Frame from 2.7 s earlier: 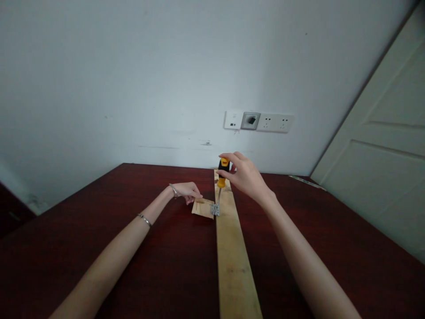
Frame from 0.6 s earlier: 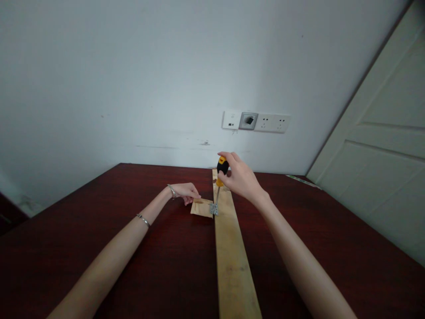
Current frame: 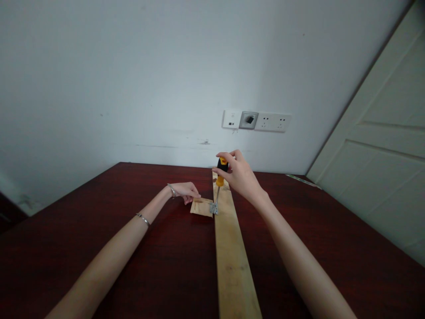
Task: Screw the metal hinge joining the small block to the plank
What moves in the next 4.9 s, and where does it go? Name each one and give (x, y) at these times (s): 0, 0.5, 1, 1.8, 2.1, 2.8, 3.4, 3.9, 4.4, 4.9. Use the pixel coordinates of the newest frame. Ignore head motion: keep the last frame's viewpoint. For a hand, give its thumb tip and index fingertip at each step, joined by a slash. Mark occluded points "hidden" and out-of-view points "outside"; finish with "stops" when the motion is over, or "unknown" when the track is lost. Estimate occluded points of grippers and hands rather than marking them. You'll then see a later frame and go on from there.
yellow and black screwdriver: (221, 176) (221, 175) (233, 168) (236, 169) (232, 173) stops
small metal screw: hidden hidden (215, 205) (215, 207) (215, 207) (215, 207) (216, 207) (216, 206) (217, 204) (215, 196)
left hand: (201, 198)/(194, 202) (202, 199)/(196, 203) (203, 189)/(200, 191) (215, 206)/(217, 207) (215, 205)/(216, 207) (215, 204)/(216, 207) (216, 204)/(216, 207) (217, 204)/(216, 206) (216, 202)/(218, 204) (214, 194)/(216, 194)
right hand: (217, 169)/(216, 157) (221, 167)/(220, 151) (234, 158)/(235, 142) (237, 158)/(236, 146) (232, 162)/(231, 153) (231, 165)/(230, 157) stops

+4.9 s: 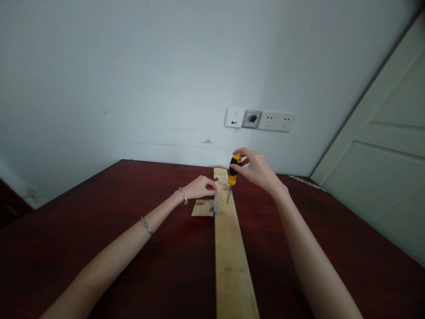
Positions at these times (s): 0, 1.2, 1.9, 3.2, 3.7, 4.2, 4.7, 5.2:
yellow and black screwdriver: (233, 175) (234, 176) (233, 176) (231, 177) (230, 178) (230, 178) (226, 180) (225, 182)
small metal screw: (215, 196) hidden (143, 184) stops
left hand: (215, 193)/(216, 194) (145, 186)/(145, 187) (148, 187)/(145, 187) (205, 223)/(215, 199) (206, 224)/(213, 202) (206, 222)/(210, 205) stops
right hand: (232, 166)/(232, 156) (234, 165)/(234, 157) (234, 164)/(233, 157) (230, 169)/(230, 156) (227, 173)/(229, 156) (231, 173)/(237, 151) (225, 176)/(229, 154) (224, 176)/(227, 155)

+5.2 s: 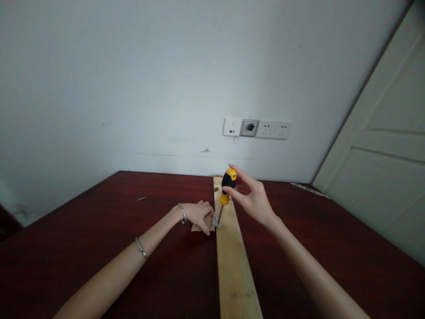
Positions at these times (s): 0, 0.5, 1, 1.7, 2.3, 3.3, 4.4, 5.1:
left hand: (209, 237)/(212, 218) (210, 237)/(212, 218) (209, 237)/(212, 219) (210, 237)/(211, 218) (209, 238)/(212, 218) (210, 237)/(212, 218) (208, 234)/(211, 216) (209, 222)/(204, 218)

